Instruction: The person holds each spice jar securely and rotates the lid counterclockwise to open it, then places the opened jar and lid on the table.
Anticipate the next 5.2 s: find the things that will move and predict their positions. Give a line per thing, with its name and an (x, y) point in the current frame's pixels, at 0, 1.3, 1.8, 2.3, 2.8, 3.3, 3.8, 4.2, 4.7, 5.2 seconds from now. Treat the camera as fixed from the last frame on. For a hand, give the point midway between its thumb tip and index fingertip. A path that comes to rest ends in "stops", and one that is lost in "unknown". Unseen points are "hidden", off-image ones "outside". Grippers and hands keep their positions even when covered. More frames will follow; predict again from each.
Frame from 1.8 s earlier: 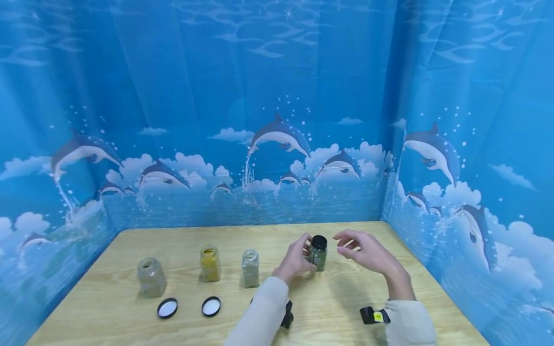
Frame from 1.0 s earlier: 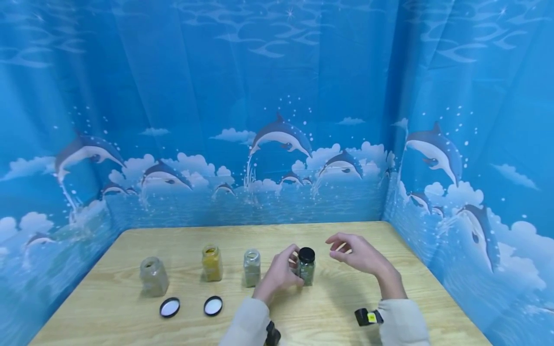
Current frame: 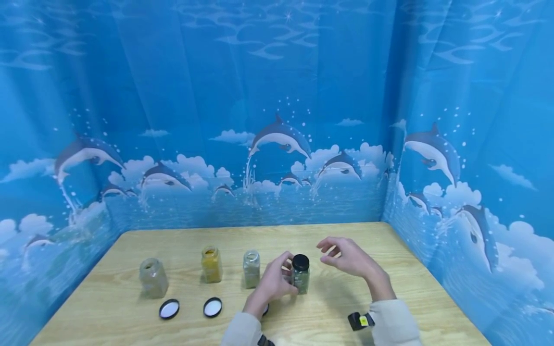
right hand: (318, 255) (301, 261) (296, 262) stops

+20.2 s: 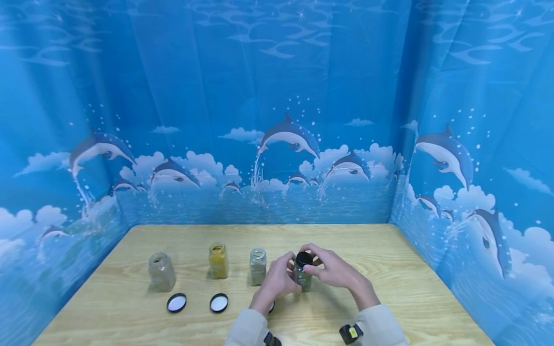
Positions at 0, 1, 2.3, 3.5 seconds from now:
black screw lid with white lining: (304, 259) (313, 246) (334, 264) (329, 280)
right hand: (301, 260) (306, 244) (325, 273) (326, 283)

